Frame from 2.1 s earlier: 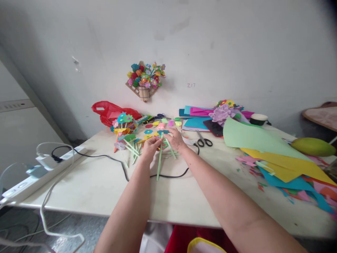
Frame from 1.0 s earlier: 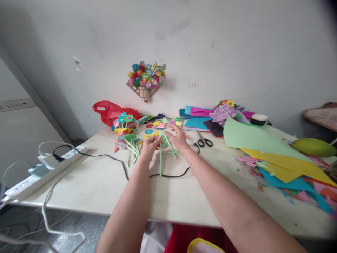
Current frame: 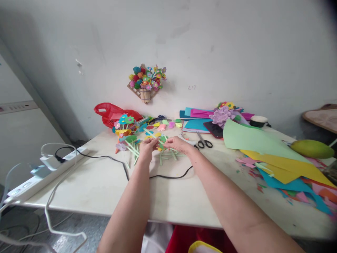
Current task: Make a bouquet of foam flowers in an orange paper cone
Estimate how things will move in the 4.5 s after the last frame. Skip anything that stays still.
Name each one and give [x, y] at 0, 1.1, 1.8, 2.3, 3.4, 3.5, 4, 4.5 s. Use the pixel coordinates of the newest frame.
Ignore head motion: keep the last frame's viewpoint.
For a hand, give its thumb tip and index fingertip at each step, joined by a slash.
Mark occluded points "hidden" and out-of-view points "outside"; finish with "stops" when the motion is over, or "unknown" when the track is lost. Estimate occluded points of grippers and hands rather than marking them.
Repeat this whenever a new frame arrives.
black-handled scissors: [203, 142] [200, 139] [185, 136] [180, 147] [175, 148] stops
left hand: [159, 137]/[157, 142] [160, 137]/[157, 140] [154, 135]/[152, 139] [152, 136]/[148, 139] [157, 137]/[154, 139] stops
right hand: [162, 147]/[166, 149] [199, 143]/[202, 139] [182, 139]/[181, 136] [175, 149]/[178, 152] [168, 149]/[174, 152] stops

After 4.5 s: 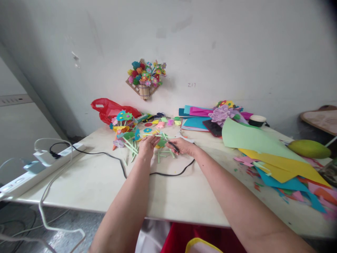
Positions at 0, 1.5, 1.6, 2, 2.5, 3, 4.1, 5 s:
blue foam flower on a green stem: [147, 136] [148, 134] [148, 134] [147, 133] [132, 136] [133, 140] stops
black-handled scissors: [172, 145] [171, 146] [171, 146] [172, 145] [173, 141] hidden [198, 135] [201, 139]
left hand: [155, 135]/[152, 137] [152, 132]/[150, 136] [152, 132]/[150, 136] [152, 132]/[150, 136] [140, 137]/[140, 139] [141, 142]/[136, 140] [146, 144]/[147, 141] [156, 146]/[156, 142]
right hand: [164, 146]/[170, 150] [166, 149]/[167, 151] [166, 149]/[167, 152] [165, 146]/[166, 148] [171, 138]/[168, 144] unknown

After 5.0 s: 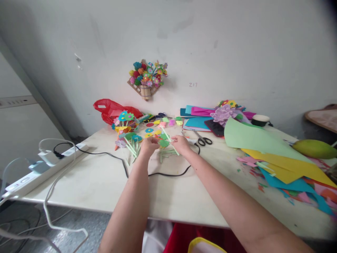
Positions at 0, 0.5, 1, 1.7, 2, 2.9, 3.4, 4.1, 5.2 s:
long light green stem: [171, 141] [170, 136] [166, 136] [166, 143] [161, 147] [156, 155] [149, 154] [154, 158] [156, 158]
white hot glue gun: [190, 142] [190, 142] [190, 142] [190, 142] [190, 142] [183, 139] [182, 139] [186, 129] [183, 132]
left hand: [158, 146]/[158, 143] [158, 135]/[157, 136] [162, 136]/[160, 137] [152, 129]/[154, 132] [154, 132]/[152, 136] [160, 137]/[161, 136] [153, 135]/[152, 135] [161, 138]/[161, 139] [165, 138]/[164, 142]
right hand: [172, 143]/[170, 139] [169, 142]/[170, 141] [165, 143]/[166, 143] [166, 146]/[167, 147] [159, 150]/[163, 153] [178, 139]/[176, 141] [186, 142]/[186, 137] [179, 136]/[184, 138] [176, 137]/[181, 141]

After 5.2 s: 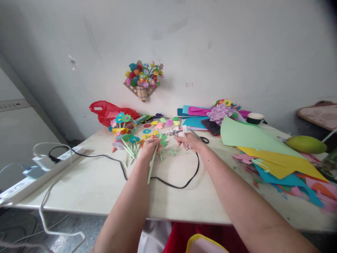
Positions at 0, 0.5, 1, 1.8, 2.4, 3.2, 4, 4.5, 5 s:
long light green stem: [153, 159] [153, 159] [153, 159] [144, 155] [143, 156] [142, 158] [142, 159] [146, 161] [150, 162]
white hot glue gun: [179, 132] [179, 132] [179, 132] [180, 136] [179, 140] stops
orange foam flower: hidden hidden hidden [147, 144] [147, 144] [147, 144] [145, 140] [159, 131] [167, 133]
left hand: [162, 139]/[161, 142] [163, 139]/[161, 143] [163, 139]/[161, 143] [144, 133]/[145, 133] [142, 133]/[143, 134] [138, 135]/[139, 135] [139, 137]/[140, 137] unknown
right hand: [173, 137]/[179, 141] [172, 138]/[180, 142] [173, 138]/[181, 141] [182, 140]/[182, 137] [183, 142]/[184, 140] [156, 144]/[155, 145] [146, 141]/[147, 142] [161, 134]/[159, 125] [164, 136]/[161, 132]

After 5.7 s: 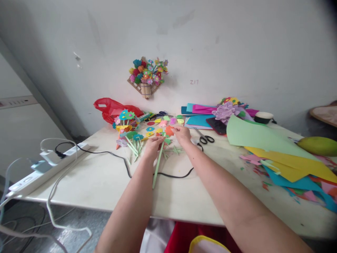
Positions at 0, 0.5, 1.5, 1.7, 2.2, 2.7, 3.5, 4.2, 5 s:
orange foam flower: [170, 131] [168, 131] [165, 132] [166, 132] [163, 134] [163, 135] [163, 134] [165, 135] [165, 137]
right hand: [171, 129]/[171, 132] [170, 130]/[167, 130] [166, 132]/[164, 130] [166, 133]/[164, 131] [165, 134]/[163, 133] [165, 135]/[162, 134] [169, 138]/[162, 133] [168, 138]/[164, 138] [168, 138]/[167, 140]

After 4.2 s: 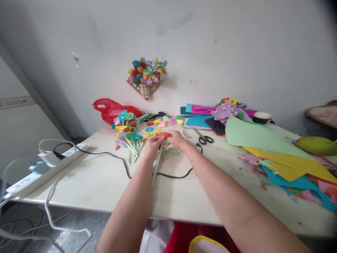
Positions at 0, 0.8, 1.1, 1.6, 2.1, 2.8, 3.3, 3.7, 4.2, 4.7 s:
left hand: [167, 137]/[164, 140] [167, 140]/[163, 143] [167, 141]/[164, 143] [167, 141]/[165, 142] [167, 140]/[164, 142] [167, 141]/[164, 143] stops
right hand: [167, 139]/[163, 139] [168, 138]/[166, 141] [167, 138]/[167, 141] [168, 138]/[169, 142] [167, 137]/[170, 141] [166, 138]/[168, 140] [165, 139]/[168, 141] [166, 140]/[169, 140] [167, 140]/[168, 141] [165, 138]/[162, 136]

